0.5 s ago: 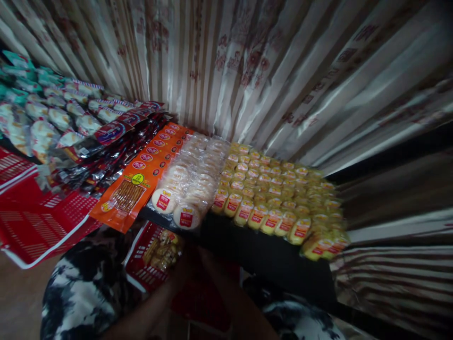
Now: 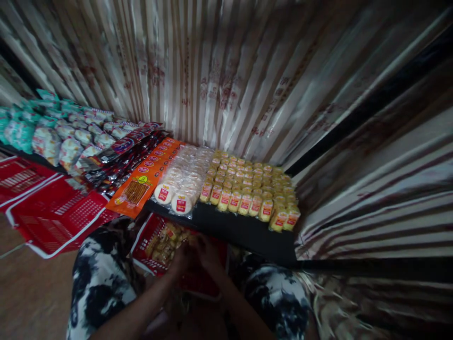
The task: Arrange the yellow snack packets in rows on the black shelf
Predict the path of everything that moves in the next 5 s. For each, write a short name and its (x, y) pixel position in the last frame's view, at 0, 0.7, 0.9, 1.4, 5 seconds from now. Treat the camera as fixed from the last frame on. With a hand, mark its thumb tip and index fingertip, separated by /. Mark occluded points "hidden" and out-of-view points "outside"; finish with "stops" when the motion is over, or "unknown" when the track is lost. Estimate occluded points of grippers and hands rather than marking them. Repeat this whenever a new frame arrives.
yellow snack packet with red label: (192, 240) (247, 233) (262, 224) (268, 218) (267, 218)
left hand: (195, 248)/(195, 246) (244, 242)/(247, 234) (258, 231)/(259, 224) (264, 221)/(266, 217) unknown
right hand: (197, 242)/(195, 236) (257, 248)/(255, 238) (270, 242)/(272, 229) (274, 238)/(270, 224) (177, 240)/(174, 237)

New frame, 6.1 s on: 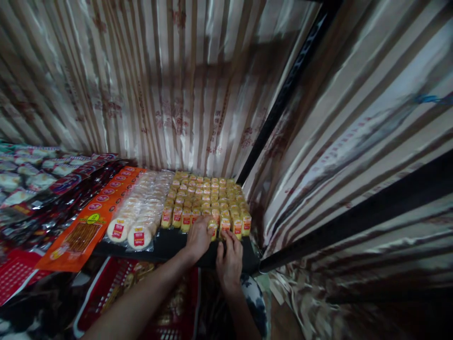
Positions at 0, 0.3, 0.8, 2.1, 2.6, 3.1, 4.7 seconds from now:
yellow snack packet with red label: hidden hidden hidden hidden hidden (149, 278) (204, 231)
right hand: (222, 243)/(222, 232) (226, 244)/(225, 230) (224, 243)/(222, 229) (148, 281)/(145, 268) unknown

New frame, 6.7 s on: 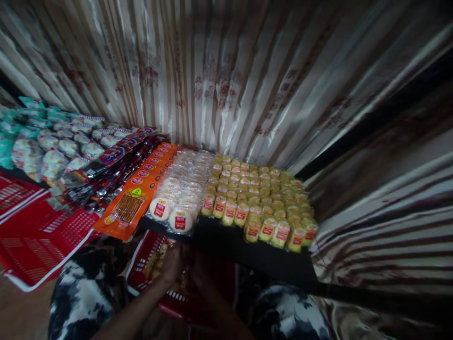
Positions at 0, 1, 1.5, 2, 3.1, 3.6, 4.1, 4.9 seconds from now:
yellow snack packet with red label: hidden hidden hidden hidden hidden hidden (184, 257) (218, 237)
left hand: (184, 252)/(186, 247) (235, 228)/(238, 214) (242, 226)/(241, 211) (236, 229)/(238, 219) unknown
right hand: (192, 260)/(191, 248) (246, 254)/(245, 235) stops

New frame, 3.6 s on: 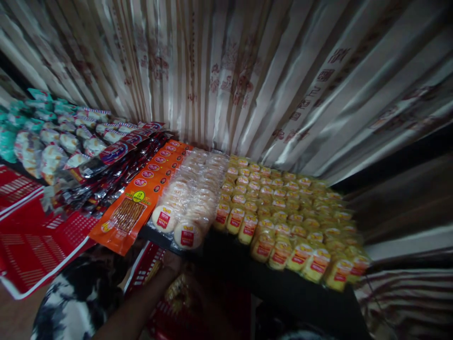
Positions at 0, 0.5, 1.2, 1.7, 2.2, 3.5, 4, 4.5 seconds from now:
yellow snack packet with red label: hidden (189, 277) (234, 264) (248, 246) (247, 241) stops
yellow snack packet with red label: hidden hidden hidden hidden hidden hidden (190, 272) (206, 271)
left hand: (183, 252)/(185, 250) (189, 279)/(195, 266) (232, 268)/(226, 250) (247, 243)/(242, 230) (240, 245)/(240, 237) unknown

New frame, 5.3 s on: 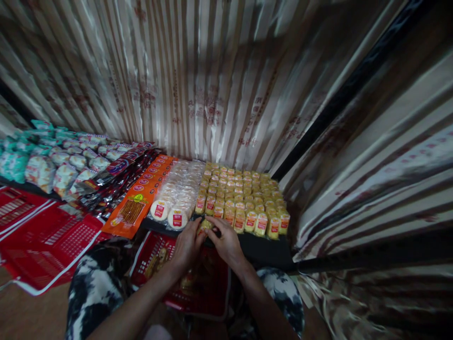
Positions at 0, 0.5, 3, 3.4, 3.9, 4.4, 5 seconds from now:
yellow snack packet with red label: (206, 226) (207, 214) stops
yellow snack packet with red label: hidden hidden hidden (182, 267) (194, 254) (196, 224) (196, 216)
left hand: (202, 232)/(202, 221) (206, 216)/(203, 207) (185, 277)/(186, 281) (173, 266)/(182, 259) (186, 249)/(181, 237) (192, 227)/(188, 212) (197, 236)/(201, 224)
right hand: (209, 229)/(205, 218) (222, 231)/(215, 218) unknown

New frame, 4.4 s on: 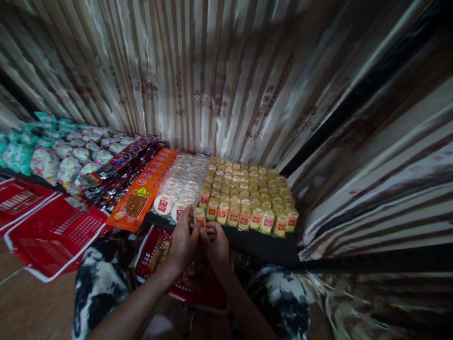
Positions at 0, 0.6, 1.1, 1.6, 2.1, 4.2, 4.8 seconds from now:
yellow snack packet with red label: (200, 219) (200, 211) stops
left hand: (196, 223)/(192, 207) (201, 232)/(205, 220) (198, 232)/(201, 216) (204, 228)/(205, 211) (203, 226)/(206, 210) (192, 259)/(195, 252) (193, 264)/(196, 252)
right hand: (202, 229)/(204, 228) (208, 222)/(205, 219) (214, 224)/(209, 211) (214, 228)/(213, 211) (213, 228)/(212, 210) (199, 250)/(200, 247) (200, 261)/(200, 250)

